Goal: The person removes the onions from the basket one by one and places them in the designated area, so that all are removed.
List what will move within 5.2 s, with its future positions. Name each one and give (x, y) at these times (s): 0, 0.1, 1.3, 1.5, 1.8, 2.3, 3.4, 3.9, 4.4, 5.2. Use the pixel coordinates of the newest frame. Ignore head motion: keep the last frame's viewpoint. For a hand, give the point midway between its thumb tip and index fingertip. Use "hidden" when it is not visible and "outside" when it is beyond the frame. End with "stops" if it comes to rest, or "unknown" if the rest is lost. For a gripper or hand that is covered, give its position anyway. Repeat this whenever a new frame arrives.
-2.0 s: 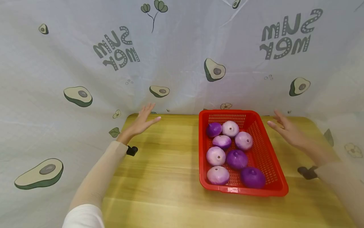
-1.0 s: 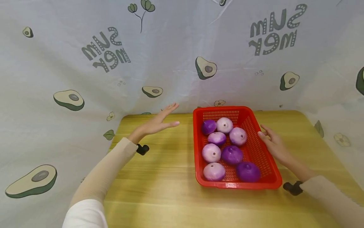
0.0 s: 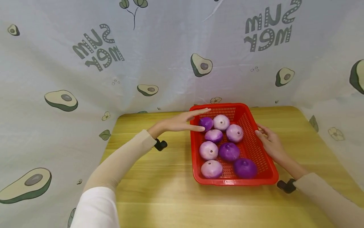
left hand: (214, 120) (218, 121) (253, 149) (256, 152) (257, 157) (260, 166) (259, 173) (256, 174) (253, 175) (260, 168)

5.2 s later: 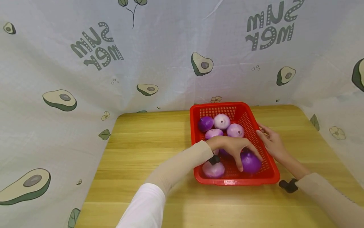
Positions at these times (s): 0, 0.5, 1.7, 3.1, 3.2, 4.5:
dark purple onion: (250, 163) (251, 153) (214, 123) (164, 119) (162, 119) (146, 125)
left hand: (261, 167) (262, 156) (225, 125) (176, 118) (173, 118) (156, 124)

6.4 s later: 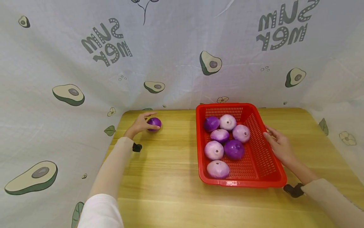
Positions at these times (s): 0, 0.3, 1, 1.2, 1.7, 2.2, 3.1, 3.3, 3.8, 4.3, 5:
left hand: (164, 120) (172, 115) (194, 116) (201, 120) (215, 133) (223, 146) (230, 163) (231, 165) (229, 170) (227, 172) (228, 173)

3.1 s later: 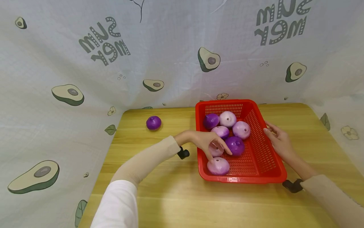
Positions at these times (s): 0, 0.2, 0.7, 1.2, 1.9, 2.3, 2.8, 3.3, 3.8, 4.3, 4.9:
pale purple onion: (218, 166) (218, 166) (218, 166) (219, 166) (220, 165) (225, 162) (227, 151) (219, 140) (208, 131) (196, 122) (185, 120)
left hand: (230, 160) (230, 162) (228, 166) (227, 169) (228, 170) (233, 165) (235, 152) (227, 141) (216, 131) (201, 121) (190, 119)

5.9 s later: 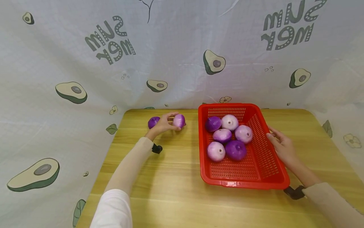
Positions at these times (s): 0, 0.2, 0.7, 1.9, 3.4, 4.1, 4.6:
left hand: (186, 121) (186, 121) (186, 122) (187, 122) (216, 110) (238, 117) (244, 124)

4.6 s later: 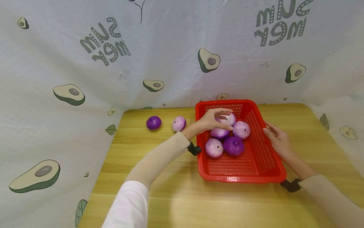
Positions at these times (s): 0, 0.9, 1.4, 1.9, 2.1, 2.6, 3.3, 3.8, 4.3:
dark purple onion: (234, 146) (234, 146) (234, 146) (234, 146) (235, 147) (236, 148) (239, 148) (242, 147) (238, 141)
left hand: (240, 120) (251, 136) (250, 142) (248, 148) (247, 150) (247, 153) (251, 151) (254, 149) (250, 143)

